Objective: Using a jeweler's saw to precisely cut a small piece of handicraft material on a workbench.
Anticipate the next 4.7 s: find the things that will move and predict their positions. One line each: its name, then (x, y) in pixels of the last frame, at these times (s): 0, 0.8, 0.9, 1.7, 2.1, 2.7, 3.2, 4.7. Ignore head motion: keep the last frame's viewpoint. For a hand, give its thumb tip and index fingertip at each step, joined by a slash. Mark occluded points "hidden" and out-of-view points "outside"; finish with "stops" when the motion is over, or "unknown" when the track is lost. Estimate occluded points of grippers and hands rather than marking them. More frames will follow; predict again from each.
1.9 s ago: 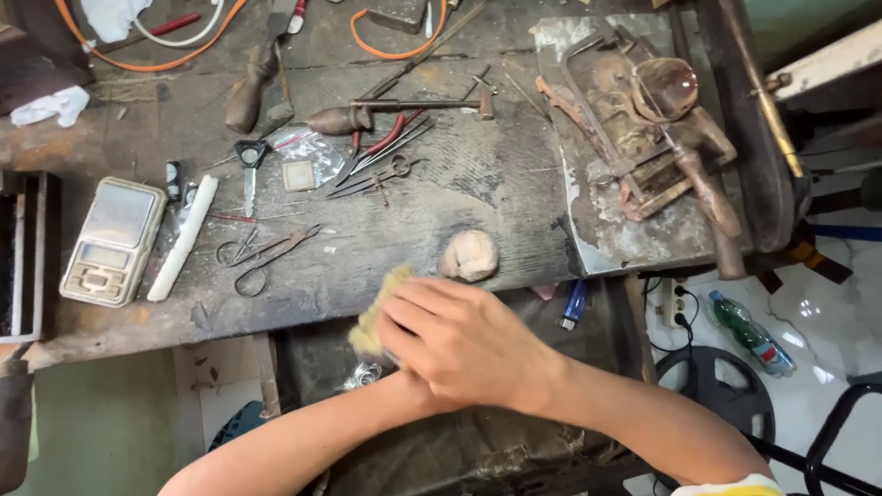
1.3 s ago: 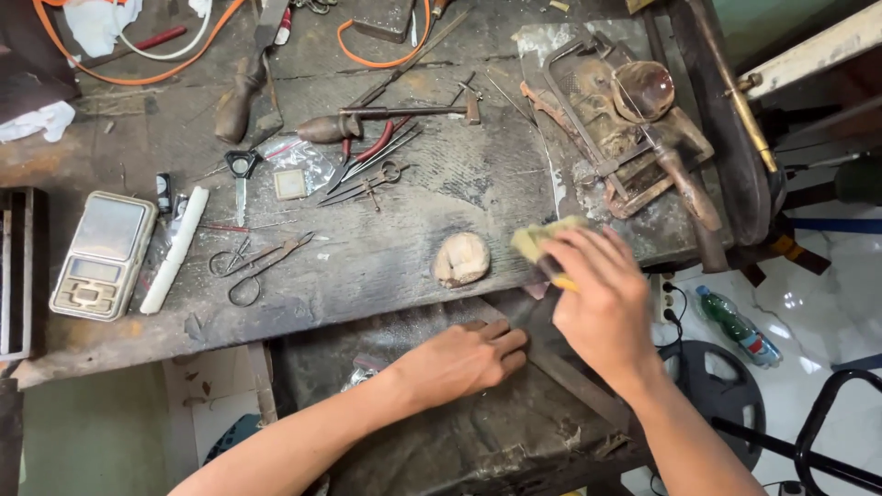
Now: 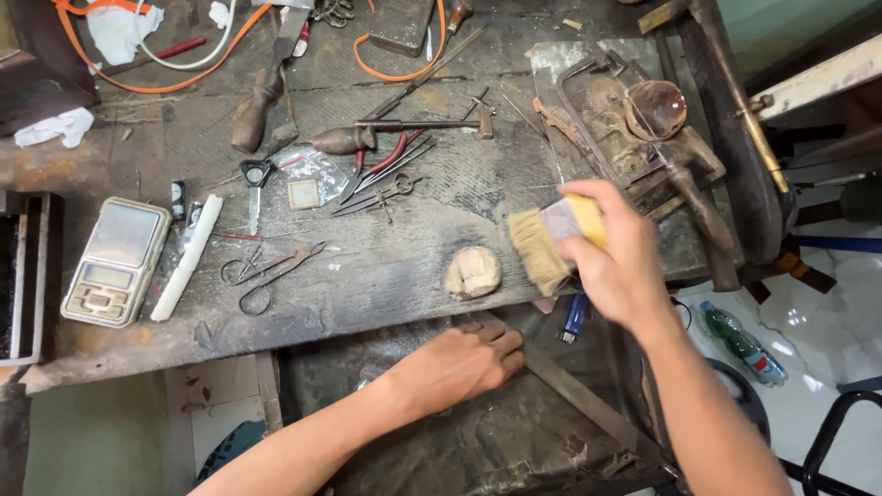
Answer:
yellow-handled paintbrush: (554, 237) (525, 217) (525, 217) (525, 217) (525, 217) (525, 217) (529, 225) (645, 269)
left hand: (498, 359)/(505, 356) (508, 341)/(507, 343) (507, 338)/(505, 341) (508, 362)/(516, 359) (505, 363)/(513, 364) (504, 365)/(513, 362) (504, 369)/(517, 366) (506, 389)/(514, 385)
right hand: (567, 244)/(555, 205) outside outside (517, 80)/(515, 82) (537, 93)/(543, 83) (518, 221)/(519, 173) (527, 270)/(533, 200) (656, 295)/(638, 271)

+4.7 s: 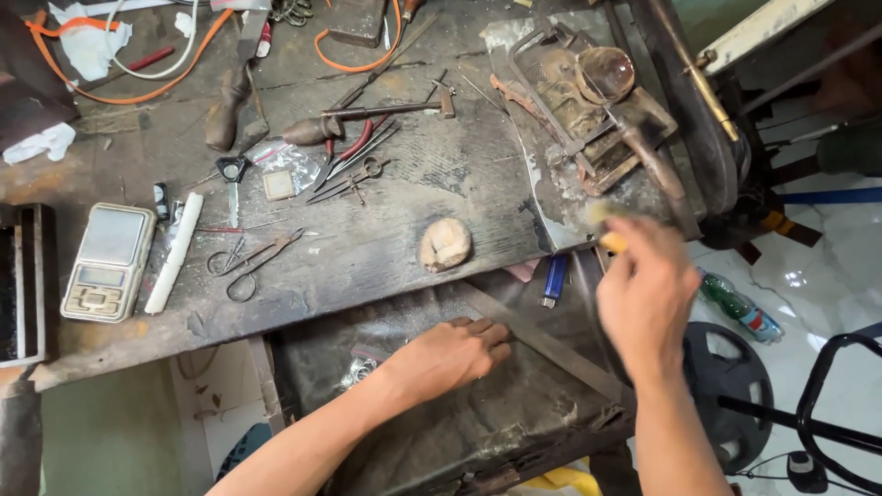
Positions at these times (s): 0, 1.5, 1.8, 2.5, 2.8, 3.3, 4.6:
yellow-handled paintbrush: (605, 227) hidden hidden (365, 300) (386, 325) (483, 296) (496, 302)
left hand: (487, 354)/(495, 351) (469, 342)/(484, 341) (471, 342)/(482, 343) (455, 336)/(475, 336) (472, 338)/(479, 342) (475, 389)/(477, 373) (459, 322)/(451, 319)
right hand: (615, 250)/(596, 229) (434, 202)/(429, 161) (369, 214)/(341, 169) (393, 284)/(365, 304) (411, 297)/(378, 311) (476, 331)/(492, 317) (501, 311)/(515, 303)

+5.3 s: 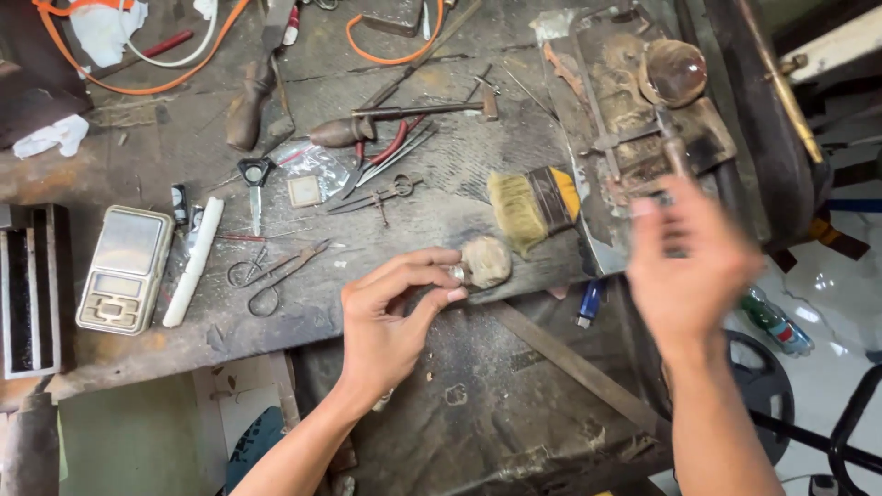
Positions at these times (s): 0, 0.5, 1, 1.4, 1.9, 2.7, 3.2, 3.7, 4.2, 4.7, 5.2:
jeweler's saw: (641, 127) (668, 122) (622, 268) (584, 268) (518, 303) (521, 305) (562, 284) (527, 275) (518, 276) stops
small silver ring: (458, 274) (441, 260) (441, 260) (441, 260) (441, 260) (441, 260) (486, 263) stops
white wax stick: (194, 262) (194, 262) (194, 262) (200, 240) (327, 309) (314, 257) (301, 268) stops
left hand: (464, 288)/(457, 287) (348, 254)/(341, 237) (220, 221)/(202, 245) (209, 245)/(187, 247) (310, 306)/(319, 283) (321, 273)/(317, 255) (490, 265)/(493, 255) (495, 265)/(496, 260) (494, 266)/(493, 256) (489, 265)/(488, 269) (490, 265)/(491, 266)
right hand: (642, 202)/(671, 174) (696, 180)/(719, 154) (585, 375)/(607, 317) (569, 372)/(584, 317) (535, 389)/(537, 345) (536, 395)/(540, 356) (559, 388)/(572, 331) (543, 361)/(539, 333) (529, 358)/(528, 335) (521, 364)/(521, 340) (520, 367)/(520, 342)

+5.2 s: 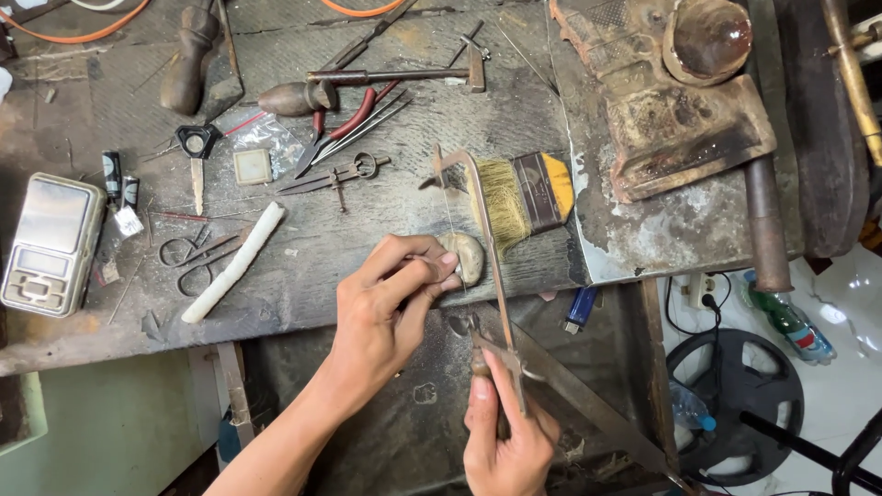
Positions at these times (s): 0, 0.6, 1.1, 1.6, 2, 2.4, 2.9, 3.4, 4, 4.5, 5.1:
jeweler's saw: (491, 282) (490, 276) (498, 311) (490, 268) (493, 293) (499, 313) (506, 307) (503, 283) (505, 303) (501, 295) (497, 273)
left hand: (450, 272)/(450, 274) (451, 271)/(451, 272) (453, 270)/(442, 284) (450, 268)/(439, 285) (449, 271)/(436, 288) (449, 270)/(434, 291) (448, 271)/(450, 265) (439, 268)/(444, 270) stops
right hand: (482, 387)/(485, 357) (485, 385)/(488, 353) (498, 409)/(496, 381) (486, 385)/(488, 350) (491, 398)/(493, 364) (499, 409)/(501, 377) (502, 406)/(503, 377) (504, 390)/(503, 358) (510, 398)/(509, 369) (504, 395)/(505, 361) (504, 385)/(504, 353)

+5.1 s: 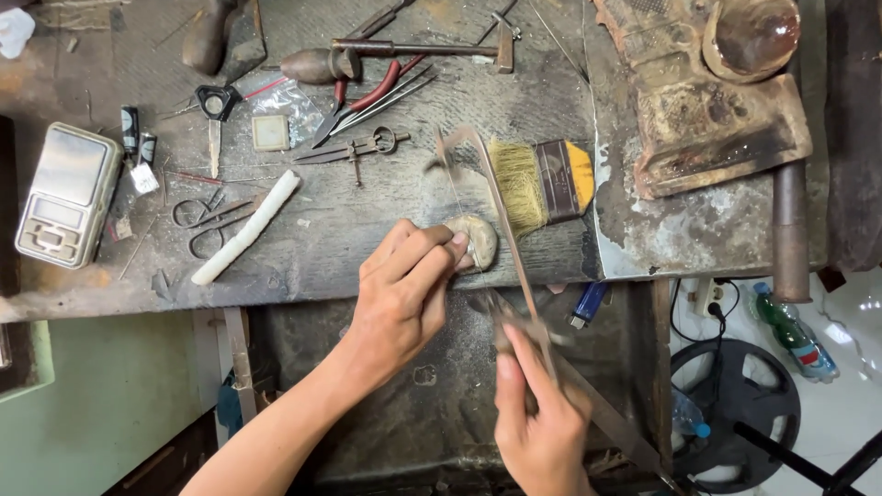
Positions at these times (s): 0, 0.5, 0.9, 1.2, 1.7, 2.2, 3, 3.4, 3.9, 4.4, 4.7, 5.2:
jeweler's saw: (510, 262) (521, 314) (521, 311) (521, 316) (510, 272) (519, 313) (510, 272) (510, 294) (515, 295) (510, 295) (508, 281) (539, 316)
left hand: (457, 254)/(459, 254) (452, 254)/(456, 260) (454, 254)/(455, 260) (454, 253)/(454, 259) (452, 254)/(453, 263) (454, 253)/(451, 265) (454, 254)/(450, 269) (451, 253)/(448, 271) (453, 252)/(451, 267) stops
right hand: (507, 373)/(510, 342) (520, 400)/(519, 378) (522, 406)/(519, 385) (514, 399)/(518, 370) (503, 378)/(507, 345) (511, 396)/(513, 365) (500, 378)/(506, 346) (501, 385)/(506, 352) (504, 384)/(509, 353) (501, 389)/(506, 356) (499, 382)/(507, 349) (523, 409)/(526, 385)

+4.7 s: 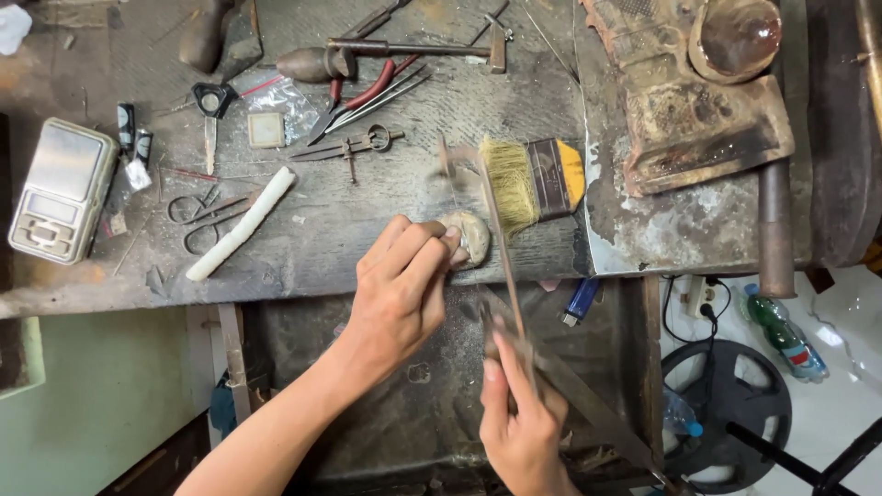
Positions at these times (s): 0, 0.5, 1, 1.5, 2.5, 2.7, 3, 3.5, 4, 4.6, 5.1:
jeweler's saw: (502, 273) (532, 307) (506, 271) (495, 260) (497, 279) (492, 260) (490, 243) (506, 298) (494, 248) (509, 283) (492, 251)
left hand: (450, 245)/(445, 259) (453, 244)/(446, 255) (452, 245)/(456, 242) (449, 241)/(445, 247) (443, 237)/(438, 260) stops
right hand: (492, 372)/(500, 340) (516, 399)/(519, 376) (501, 368)/(507, 340) (497, 353)/(501, 325) (497, 364)/(501, 337) (496, 356)/(497, 331) (494, 350)/(498, 321) (520, 379)/(512, 356) (504, 355)/(506, 324) (520, 376)/(517, 347) (504, 356)/(505, 326)

